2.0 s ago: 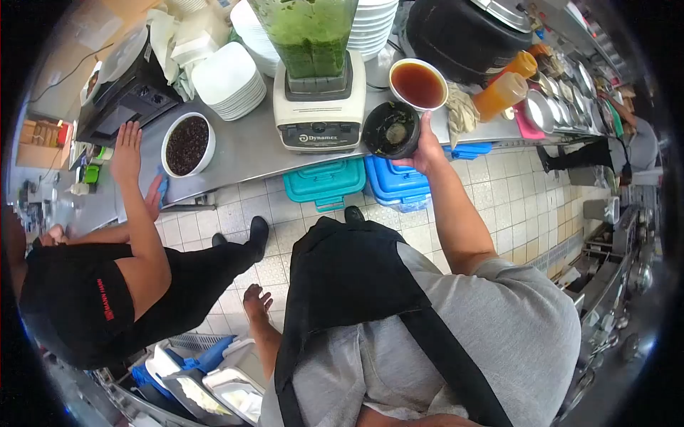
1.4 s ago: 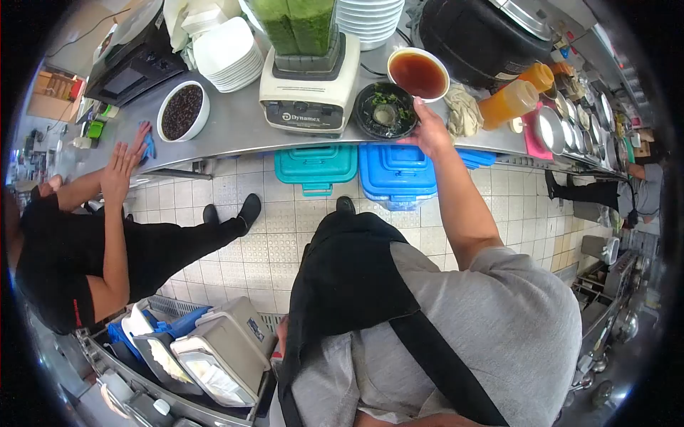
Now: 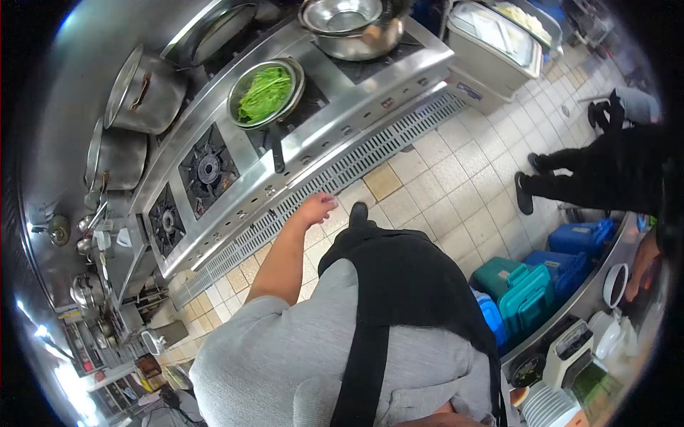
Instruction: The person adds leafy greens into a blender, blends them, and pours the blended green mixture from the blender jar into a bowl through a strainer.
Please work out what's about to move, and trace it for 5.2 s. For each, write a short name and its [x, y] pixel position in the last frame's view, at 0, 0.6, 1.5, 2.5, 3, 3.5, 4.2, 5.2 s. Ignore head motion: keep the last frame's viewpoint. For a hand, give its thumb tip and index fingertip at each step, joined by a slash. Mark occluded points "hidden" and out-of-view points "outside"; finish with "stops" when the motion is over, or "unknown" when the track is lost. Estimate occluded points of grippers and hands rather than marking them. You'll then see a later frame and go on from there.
bunch of leafy greens: [265, 94] [267, 94] [270, 93] [241, 23] [620, 78] hidden [590, 412] [597, 394]
left hand: [337, 204]/[334, 201] [264, 94]/[258, 72] [260, 89]/[259, 78] [228, 23]/[234, 22] [624, 75]/[625, 77] unknown
right hand: [464, 307]/[467, 308] [436, 268]/[434, 271] [435, 276]/[433, 281] [447, 300]/[442, 304] [437, 343]/[431, 343] [396, 340]/[389, 335] [395, 313]/[391, 306] [390, 324]/[385, 323]

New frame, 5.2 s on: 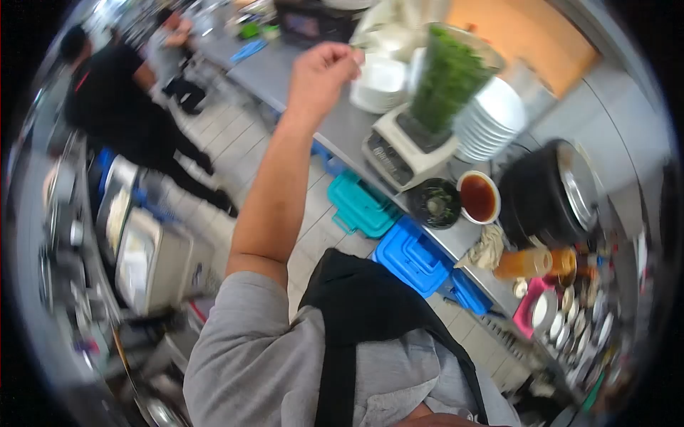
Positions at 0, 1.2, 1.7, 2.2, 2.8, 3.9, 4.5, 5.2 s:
bunch of leafy greens: hidden outside outside outside outside outside [144, 415] [486, 12]
left hand: [359, 56]/[357, 57] outside outside outside outside outside [141, 415]/[128, 408] outside
right hand: [423, 331]/[424, 332] [371, 298]/[376, 298] [359, 315]/[366, 314] [359, 318]/[365, 316] [361, 321]/[367, 319] [372, 317]/[376, 313] [395, 322]/[399, 322] [422, 347]/[423, 348]

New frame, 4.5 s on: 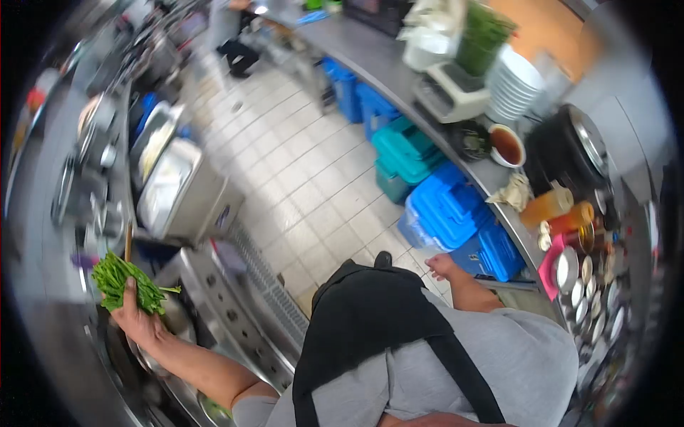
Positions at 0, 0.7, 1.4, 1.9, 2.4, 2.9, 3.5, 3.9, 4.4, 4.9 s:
black blender lid: [469, 141] [469, 141] [469, 141] [469, 141] [469, 141] [469, 141] [473, 138] [529, 74] outside outside
bunch of leafy greens: [128, 285] outside [490, 38] [489, 23] stops
left hand: [125, 279]/[113, 271] outside [487, 27]/[494, 26] [492, 17]/[493, 8] [510, 12]/[504, 7] [499, 5]/outside [291, 73]/[292, 76] [314, 58]/[313, 62] [372, 19]/[373, 22] [357, 22]/[356, 24]
right hand: [425, 261]/[427, 264] [447, 300]/[446, 303] [413, 300]/[415, 304] [409, 307]/[416, 306] [441, 298]/[436, 304] [458, 266]/[452, 269] [478, 157]/[473, 157] [539, 102]/[547, 101] [497, 4]/outside outside

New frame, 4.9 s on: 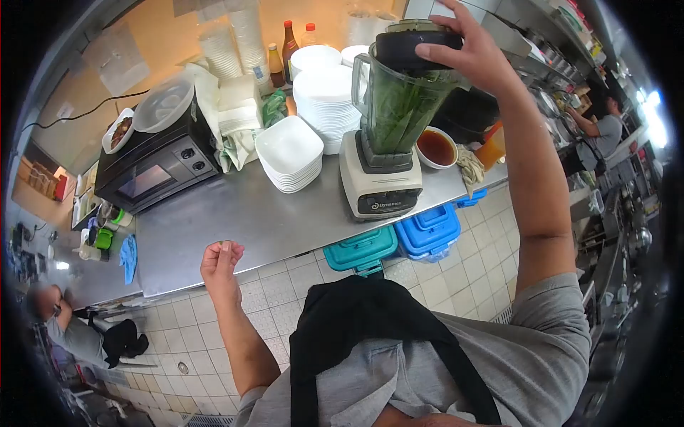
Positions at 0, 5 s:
black blender lid: [417, 46] [427, 63]
left hand: [225, 244]/[225, 246] [490, 77]/[464, 56]
right hand: [423, 52]/[436, 17] [411, 194]/[404, 200]

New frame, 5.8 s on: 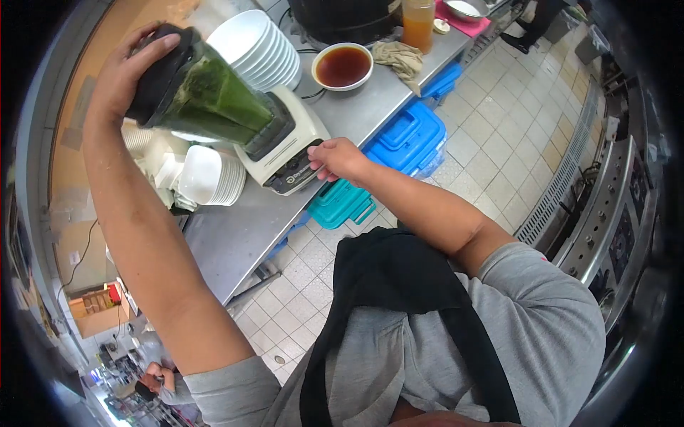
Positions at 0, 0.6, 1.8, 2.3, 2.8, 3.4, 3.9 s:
bunch of leafy greens: hidden [600, 326] hidden hidden hidden [630, 313] [545, 181]
right hand: [310, 150]/[313, 161] [464, 223]/[460, 228] unknown

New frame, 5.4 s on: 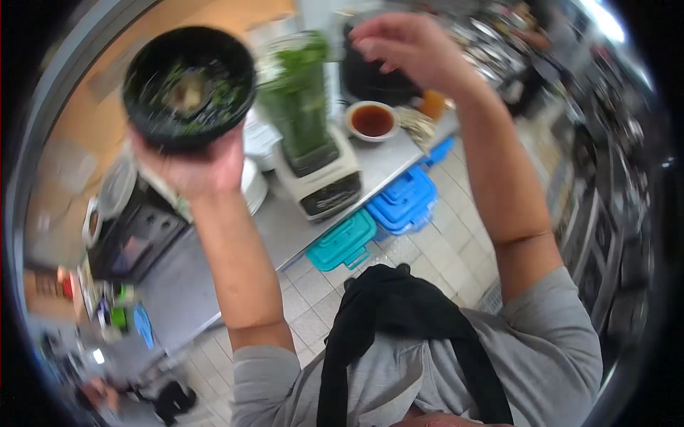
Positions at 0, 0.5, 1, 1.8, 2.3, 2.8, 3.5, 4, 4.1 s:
black blender lid: [190, 90] [456, 166] [536, 222] [558, 229] [552, 221] [541, 216] [531, 225] [525, 239] [526, 238]
small bunch of leafy greens: [577, 339] [577, 339] [580, 336] [567, 334] [558, 343] [559, 350] [573, 343] [558, 344] [557, 345]
left hand: [130, 124]/[159, 67] [453, 168]/[453, 137] [551, 227]/[532, 203] [577, 241]/[559, 213] [568, 228]/[553, 206] [555, 225]/[540, 203] [552, 236]/[528, 208] [544, 249]/[523, 220] [546, 249]/[524, 220]
right hand: [365, 49]/[359, 40] [547, 257]/[548, 253] [580, 344]/[579, 354] [573, 327]/[573, 329] [562, 334]/[564, 337] [566, 351]/[564, 352] [577, 344]/[579, 341] [560, 342]/[564, 338] [561, 343]/[562, 341]

